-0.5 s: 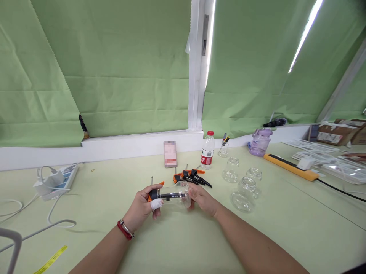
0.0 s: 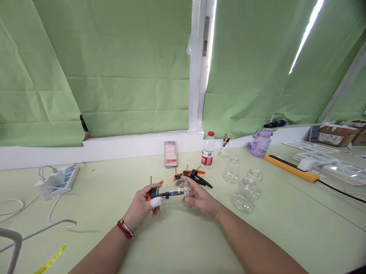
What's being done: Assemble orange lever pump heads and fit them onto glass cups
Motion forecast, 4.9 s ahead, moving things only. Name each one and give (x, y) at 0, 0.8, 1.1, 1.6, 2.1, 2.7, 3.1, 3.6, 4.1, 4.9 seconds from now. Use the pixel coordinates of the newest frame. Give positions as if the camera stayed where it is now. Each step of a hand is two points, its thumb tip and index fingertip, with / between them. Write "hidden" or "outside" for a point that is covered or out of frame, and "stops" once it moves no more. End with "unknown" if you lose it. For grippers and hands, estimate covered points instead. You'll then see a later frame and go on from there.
black pump head with orange lever: (157, 193) (157, 194) (157, 194) (157, 194) (157, 194) (154, 190) (139, 185) (137, 175) (132, 171) (131, 171)
clear glass cup: (176, 194) (176, 195) (176, 196) (176, 196) (176, 197) (171, 203) (153, 193) (141, 188) (135, 185) (132, 186)
left hand: (164, 198)/(164, 186) (164, 198)/(163, 186) (164, 198)/(163, 187) (164, 198)/(163, 189) (165, 199)/(163, 189) (161, 194)/(154, 177) (152, 186)/(130, 172) (146, 185)/(131, 173) (141, 184)/(125, 175) (154, 189)/(150, 174)
right hand: (186, 199)/(182, 177) (185, 191)/(180, 182) (185, 189)/(179, 184) (186, 188)/(179, 188) (186, 188)/(180, 190) (179, 198)/(174, 198) (177, 213)/(173, 197) (189, 190)/(185, 184) (215, 174)/(218, 170) (228, 174)/(231, 170)

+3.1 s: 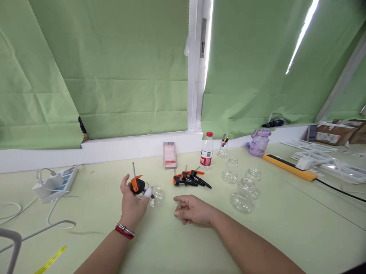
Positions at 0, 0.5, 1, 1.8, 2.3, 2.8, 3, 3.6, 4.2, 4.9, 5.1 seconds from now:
black pump head with orange lever: (138, 186) (136, 177) (131, 173) stops
clear glass cup: (152, 195) (140, 190) (134, 187) stops
black pump head with orange lever: (178, 180) (178, 180) (178, 180) (178, 180) (178, 180) (177, 183) (173, 187) (163, 196) (161, 192) (153, 185) (153, 185)
clear glass cup: (243, 197) (243, 197) (243, 197) (243, 197) (212, 197) (188, 198) (187, 198) (177, 168) (176, 164) (182, 180) (185, 175)
left hand: (151, 188)/(129, 174) (145, 187)/(130, 175) (140, 186)/(124, 177) (153, 190)/(149, 175) (166, 197)/(172, 180) (175, 191)/(178, 177) (171, 192)/(175, 182) (163, 202)/(164, 187) (164, 198)/(164, 185) (157, 187)/(154, 179) (158, 188)/(153, 179)
right hand: (176, 214)/(173, 199) (188, 191)/(184, 185) (214, 174)/(216, 170) (227, 175)/(230, 170) (215, 188)/(221, 171) (193, 203)/(203, 176) (190, 211)/(197, 178) (181, 178)/(189, 162) (186, 175)/(191, 163) (199, 175)/(194, 177) (201, 175)/(199, 173)

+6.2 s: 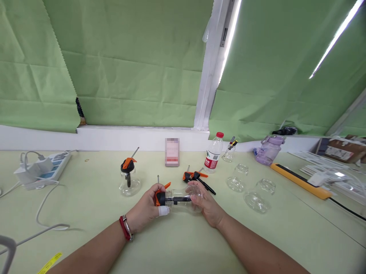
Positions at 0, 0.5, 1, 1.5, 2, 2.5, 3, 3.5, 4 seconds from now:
black pump head with orange lever: (164, 199) (164, 199) (164, 201) (165, 200) (165, 201) (164, 201) (165, 202) (165, 203) (167, 205)
clear glass cup: (187, 200) (187, 200) (187, 203) (187, 201) (188, 202) (188, 201) (188, 202) (188, 204) (189, 207)
left hand: (172, 209)/(165, 194) (173, 208)/(170, 193) (173, 211)/(172, 194) (174, 210)/(173, 193) (174, 211)/(173, 193) (174, 209)/(172, 193) (174, 211)/(173, 194) (174, 213)/(173, 196) (173, 217)/(172, 198)

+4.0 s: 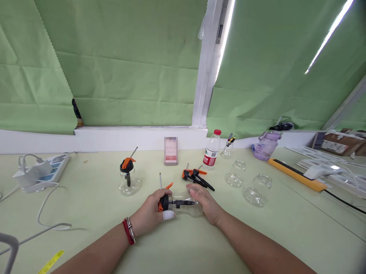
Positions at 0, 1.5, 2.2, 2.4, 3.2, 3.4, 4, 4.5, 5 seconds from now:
black pump head with orange lever: (167, 202) (162, 197) stops
clear glass cup: (188, 204) (184, 195) stops
left hand: (173, 214)/(172, 196) (171, 205)/(169, 190) stops
right hand: (192, 189)/(187, 188) (197, 191)/(189, 180) (196, 192)/(187, 183) (196, 190)/(187, 187) (196, 195)/(188, 182) (197, 190)/(188, 189) (196, 195)/(189, 179) (197, 187)/(187, 188) (195, 191)/(188, 185)

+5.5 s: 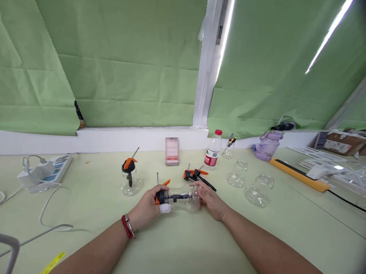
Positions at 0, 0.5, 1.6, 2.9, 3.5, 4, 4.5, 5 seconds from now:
right hand: (198, 187)/(190, 187) (196, 192)/(191, 183) (196, 191)/(189, 185) (195, 197)/(190, 179) (196, 191)/(187, 184) (195, 195)/(189, 180) (197, 192)/(189, 179) (196, 191)/(188, 183)

